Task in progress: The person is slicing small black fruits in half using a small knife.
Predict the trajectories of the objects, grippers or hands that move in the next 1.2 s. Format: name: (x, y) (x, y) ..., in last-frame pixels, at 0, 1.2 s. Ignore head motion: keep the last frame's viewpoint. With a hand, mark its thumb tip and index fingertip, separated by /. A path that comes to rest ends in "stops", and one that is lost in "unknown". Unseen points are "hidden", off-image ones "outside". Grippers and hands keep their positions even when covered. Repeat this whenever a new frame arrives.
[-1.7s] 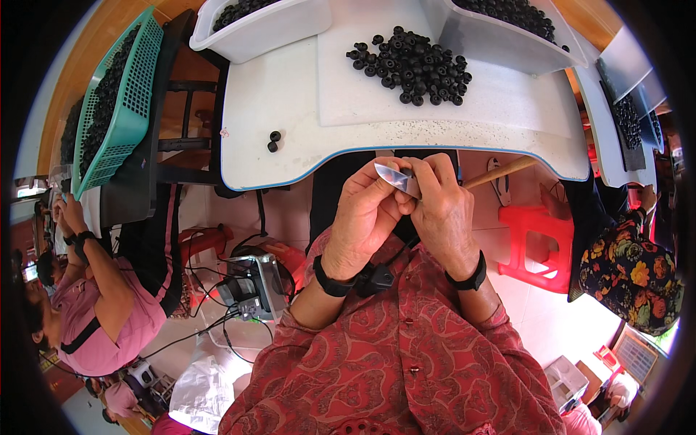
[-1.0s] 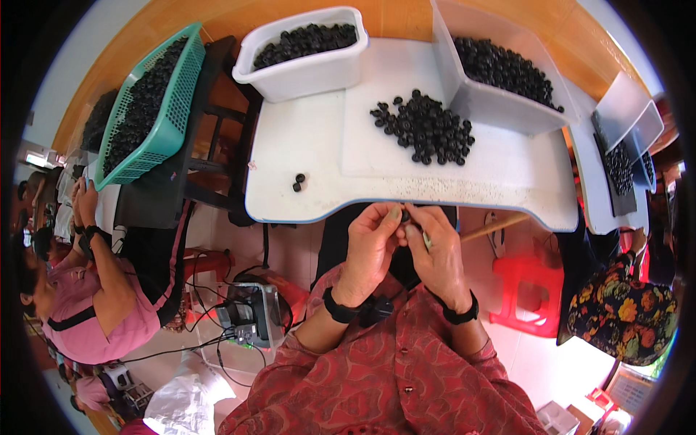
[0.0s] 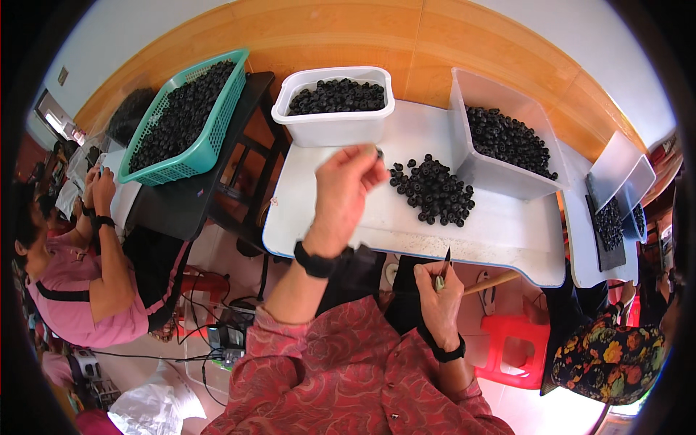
small knife with pale green handle: (443, 274) (516, 291)
left hand: (371, 149)/(375, 149) (323, 256)/(338, 241)
right hand: (422, 267)/(426, 272) (493, 281)/(489, 268)

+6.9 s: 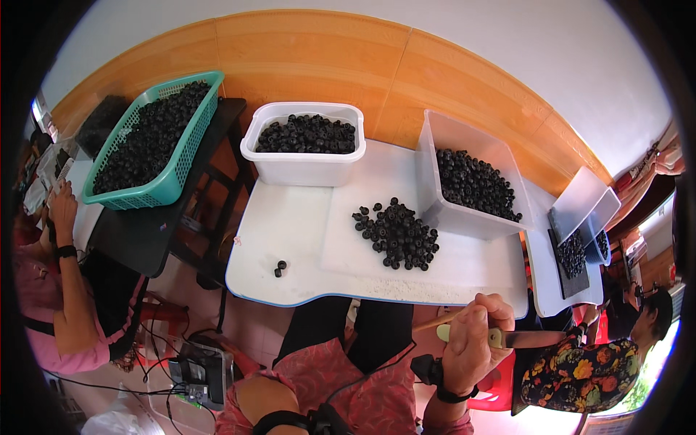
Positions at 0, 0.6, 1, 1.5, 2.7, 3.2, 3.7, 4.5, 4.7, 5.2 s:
small knife with pale green handle: (507, 339) (464, 326) (456, 324) (420, 323) (417, 314) (418, 308) (410, 314) (368, 318) (372, 320) (368, 323)
small black fruit: hidden hidden hidden (382, 260) (372, 290) (383, 302) (373, 304) (373, 306) stops
right hand: (481, 308)/(481, 297) (435, 306)/(436, 301) (428, 309)/(430, 303) (395, 319)/(396, 313) (394, 308)/(388, 308) (391, 303)/(388, 302) (388, 310)/(384, 308) (376, 320)/(378, 297) stops

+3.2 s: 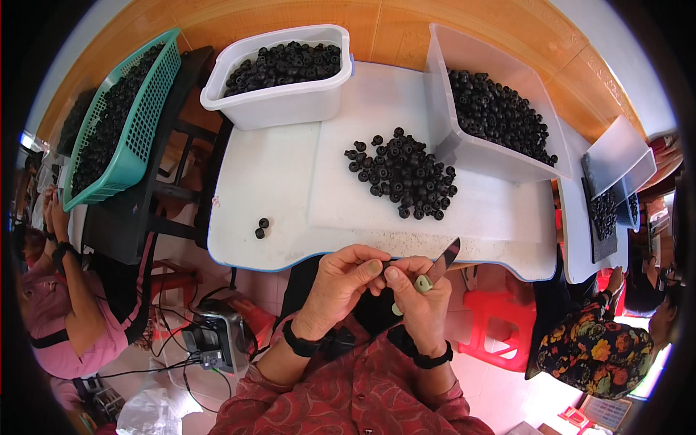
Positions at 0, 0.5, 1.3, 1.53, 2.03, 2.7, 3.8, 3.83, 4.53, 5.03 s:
small knife with pale green handle: (430, 277) (421, 280) (371, 282) (375, 285) (370, 289) (375, 287) (420, 283) (420, 284) (374, 286) (375, 285)
small black fruit: (386, 266) (375, 268) (374, 271) (376, 273) stops
left hand: (373, 263)/(383, 255) (366, 263)/(379, 260) (360, 271)/(372, 262) (362, 278)/(375, 263) (360, 283)/(372, 267) stops
right hand: (396, 270)/(393, 268) (394, 274)/(391, 270) (381, 283)/(382, 258) (384, 285)/(383, 258) (380, 288)/(380, 260) (383, 287)/(381, 261) (391, 278)/(388, 279) (390, 279)/(387, 280) (381, 287)/(381, 260) (379, 286)/(379, 265)

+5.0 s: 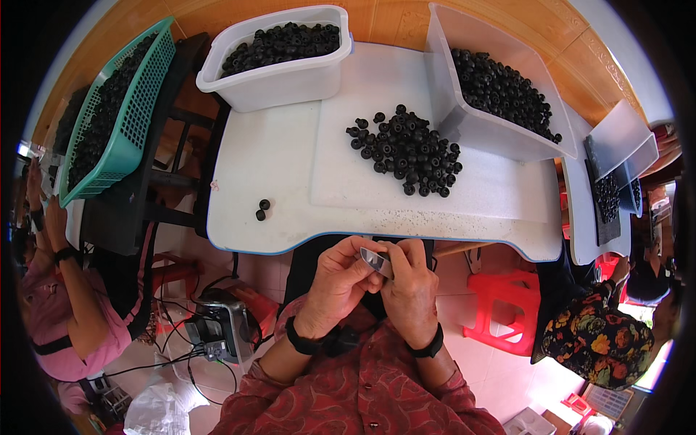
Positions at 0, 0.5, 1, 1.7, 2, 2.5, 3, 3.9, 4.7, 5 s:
small knife with pale green handle: (382, 265) (394, 266) (381, 265) (429, 264) (430, 264) (427, 261) (382, 269) (378, 269) (374, 258) (420, 258)
small black fruit: (384, 256) (379, 258) (383, 257) (382, 254) (381, 257) (383, 262) (382, 256) (379, 257) (376, 268) (377, 265)
right hand: (385, 266)/(385, 244) (391, 261)/(390, 238) (386, 266)/(387, 241) (394, 259)/(391, 255) (393, 262)/(390, 256) (395, 259)/(391, 255) (386, 269)/(388, 244) (381, 269)/(387, 240) (384, 268)/(385, 250) (398, 255)/(397, 246)

